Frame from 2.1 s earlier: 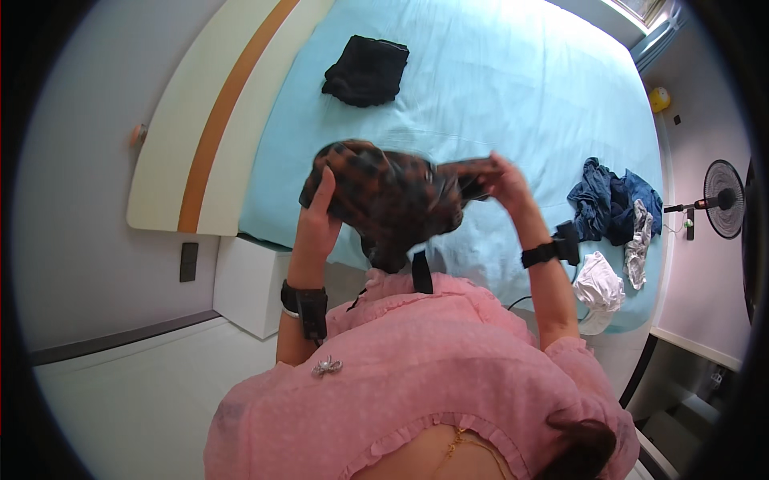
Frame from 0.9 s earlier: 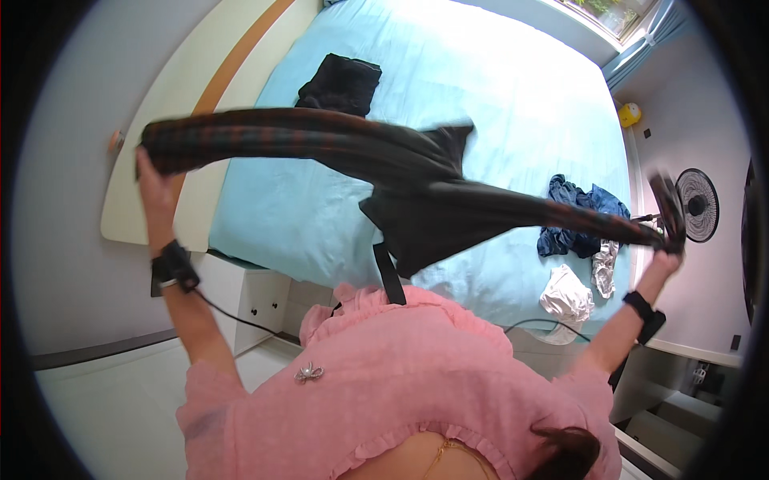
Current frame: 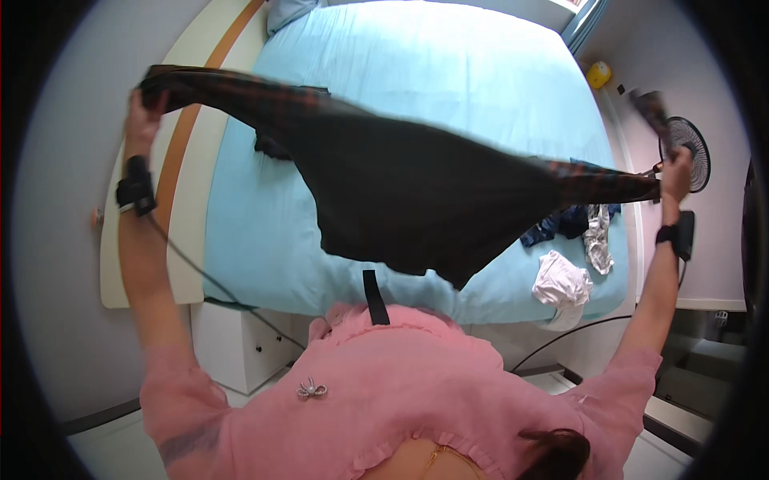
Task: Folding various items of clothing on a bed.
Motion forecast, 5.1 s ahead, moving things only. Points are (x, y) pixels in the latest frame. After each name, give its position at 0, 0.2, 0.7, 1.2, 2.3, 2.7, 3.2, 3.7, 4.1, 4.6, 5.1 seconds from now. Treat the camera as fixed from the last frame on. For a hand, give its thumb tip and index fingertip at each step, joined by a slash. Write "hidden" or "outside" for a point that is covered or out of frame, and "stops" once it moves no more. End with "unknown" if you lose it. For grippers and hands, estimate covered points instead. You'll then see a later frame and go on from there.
dark shirt with plaid sleeves: (415, 192) (407, 48) (409, 191) (406, 201) (404, 225) (407, 228) (402, 202) (398, 207) (400, 202) stops
left hand: (140, 88)/(153, 82) (81, 160)/(91, 148) (254, 277)/(260, 280) (369, 259)/(350, 263) (330, 278)/(328, 264) (442, 312)/(450, 295) (443, 298)/(447, 288) (414, 196)/(406, 191) (436, 175)/(437, 171) (392, 172)/(380, 165) (377, 147)/(376, 148)
right hand: (676, 162)/(680, 161) (710, 200)/(703, 207) (585, 294)/(582, 292) (433, 275)/(437, 277) (471, 285)/(473, 293) (525, 280)/(516, 282) (483, 199)/(497, 198) (442, 275)/(443, 268) (457, 297)/(458, 290) (449, 244)/(455, 243) (464, 243)/(471, 249)

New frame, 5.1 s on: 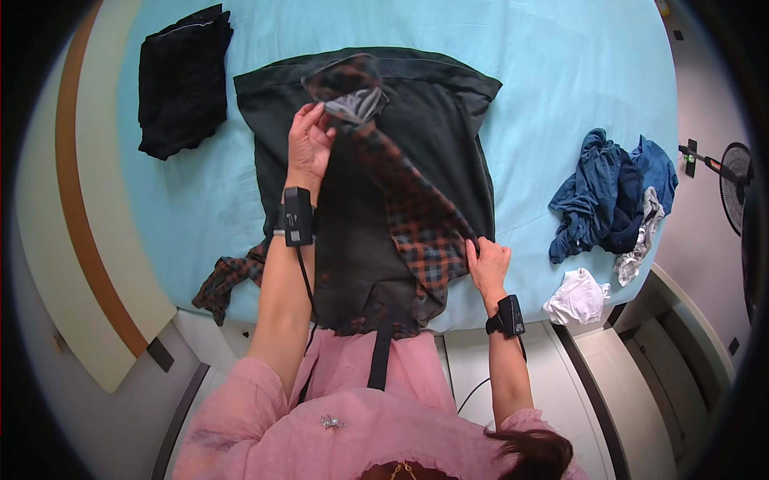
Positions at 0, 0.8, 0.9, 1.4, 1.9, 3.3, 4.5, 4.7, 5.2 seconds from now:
dark shirt with plaid sleeves: (379, 192) (372, 191) (373, 190) (372, 187) (372, 195) (372, 187) (370, 153) (367, 163) (364, 166)
left hand: (317, 104)/(316, 101) (309, 91)/(303, 88) (291, 92)/(282, 94) (330, 70)/(318, 63) (364, 150)/(343, 160) (373, 107)/(336, 89) (241, 64)/(234, 65) (256, 69)/(252, 66) (308, 92)/(300, 90)
right hand: (469, 243)/(478, 251) (467, 249)/(479, 253) (474, 247)/(486, 255) (474, 249)/(493, 238) (437, 298)/(441, 278) (479, 243)/(485, 245) (525, 64)/(530, 57) (512, 69)/(517, 64) (422, 227)/(420, 203)

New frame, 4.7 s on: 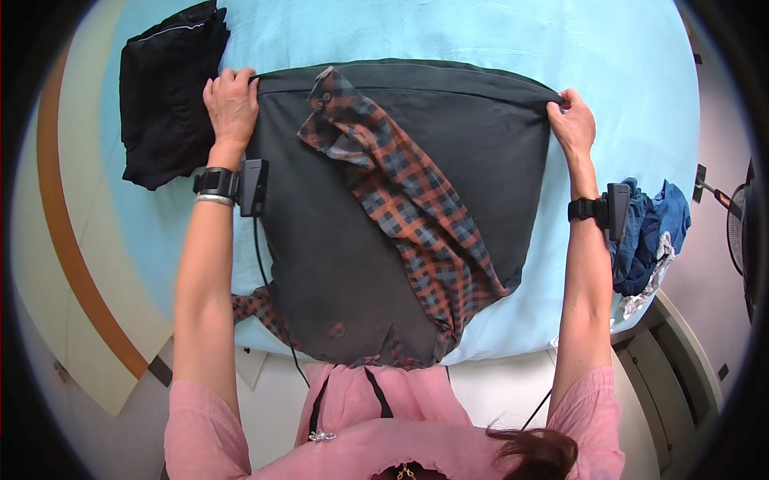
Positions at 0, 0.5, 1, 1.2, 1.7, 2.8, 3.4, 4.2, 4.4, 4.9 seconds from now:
dark shirt with plaid sleeves: (390, 206) (388, 210) (385, 220) (386, 216) (396, 214) (414, 227) (398, 239) (395, 241) (395, 231) (402, 230)
left hand: (258, 82)/(252, 78) (322, 116)/(312, 114) (348, 136)/(330, 120) (369, 153)/(348, 131) (365, 114)/(333, 113) (344, 80)/(346, 78) (321, 131)/(294, 126) (337, 120)/(328, 118) (323, 123)/(319, 119) (271, 233)/(261, 227)
right hand: (556, 105)/(560, 98) (444, 272)/(445, 249) (427, 276)/(434, 248) (426, 277)/(432, 249) (425, 277)/(432, 249) (491, 284)/(512, 275) (446, 338)/(452, 325) (512, 285)/(515, 279) (446, 327)/(464, 307) (438, 343)/(441, 331)

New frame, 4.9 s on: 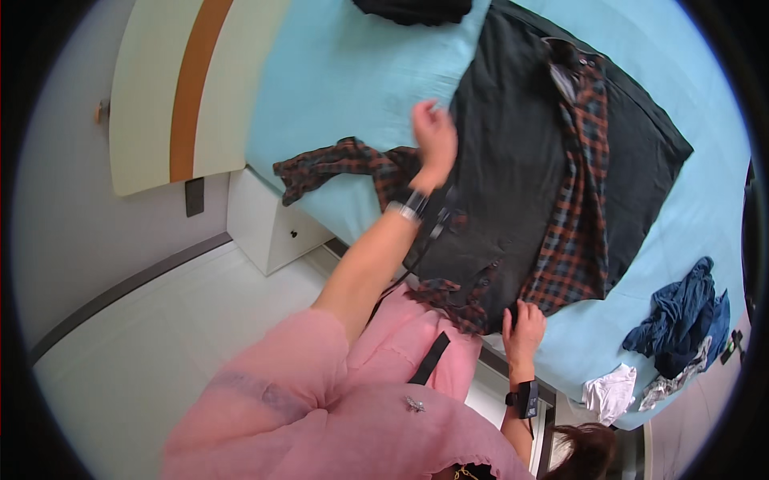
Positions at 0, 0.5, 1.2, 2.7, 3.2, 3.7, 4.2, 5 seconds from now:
dark shirt with plaid sleeves: (541, 186) (508, 178) (521, 176) (534, 195) (528, 201) (521, 209) (540, 192) (515, 220)
left hand: (442, 109)/(433, 102) (325, 134)/(317, 146) (413, 237)/(412, 227) (414, 260)/(420, 245) (410, 264)/(408, 258) (380, 302)/(385, 300) (419, 168)/(431, 161) (402, 258)/(422, 254)
right hand: (510, 313)/(521, 301) (413, 275)/(416, 265) (614, 144)/(599, 145) (640, 186)/(649, 184) (523, 324)/(520, 322) (508, 362)/(505, 358) (607, 272)/(603, 268) (552, 336)/(552, 322)

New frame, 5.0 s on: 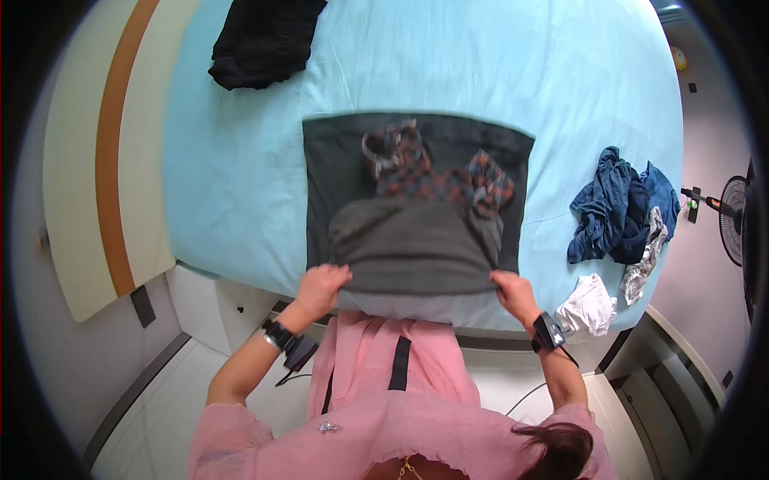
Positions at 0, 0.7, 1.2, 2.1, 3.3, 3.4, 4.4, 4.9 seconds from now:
dark shirt with plaid sleeves: (416, 210) (409, 230) (412, 230) (416, 222) (474, 185) (456, 198) (440, 227) (441, 227)
left hand: (334, 283)/(349, 272) (322, 216)/(293, 202) (303, 232)/(306, 234) (407, 198)/(399, 172) (405, 226)/(395, 211) (400, 230)/(386, 218) (448, 205)/(453, 177) (440, 205)/(443, 176)
right hand: (500, 290)/(494, 279) (489, 234)/(500, 212) (364, 265)/(360, 238) (439, 270)/(435, 273) (496, 248)/(488, 262) (475, 251)/(473, 270) (477, 217)/(492, 199) (482, 215)/(496, 200)

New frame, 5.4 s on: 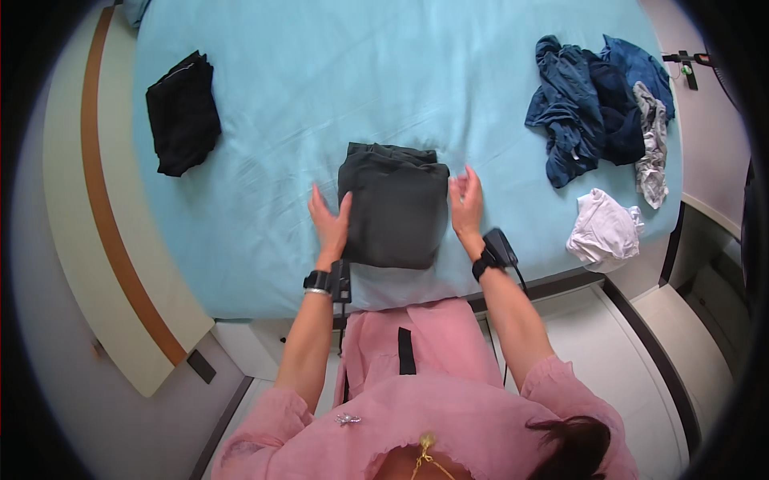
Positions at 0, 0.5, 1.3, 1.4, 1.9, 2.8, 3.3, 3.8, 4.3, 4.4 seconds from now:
dark shirt with plaid sleeves: (393, 206) (395, 239) (270, 153) (270, 158) (333, 203) stops
small off-white garment: (603, 227) (603, 227) (603, 227) (603, 227) (598, 224) (612, 88) (586, 89) stops
white shirt: (606, 264) (606, 264) (606, 264) (606, 264) (606, 264) (606, 264) (596, 210) (653, 346) (654, 330) (682, 360)
left hand: (349, 197)/(317, 187) (372, 236)/(378, 232) (316, 186)/(296, 165) (318, 188)/(298, 171) (441, 253)/(435, 245) (551, 239)/(534, 223) (487, 272)/(474, 265) (655, 245)/(648, 209) (302, 364)/(318, 306) (229, 453)/(207, 400)
right hand: (453, 180)/(466, 169) (448, 230)/(439, 235) (509, 312)/(506, 313) (514, 307)/(511, 308) (604, 242)/(616, 253) (643, 147)/(641, 116) (592, 237)/(596, 235) (628, 367)/(621, 336) (691, 199)/(686, 199) (711, 194)/(706, 191)

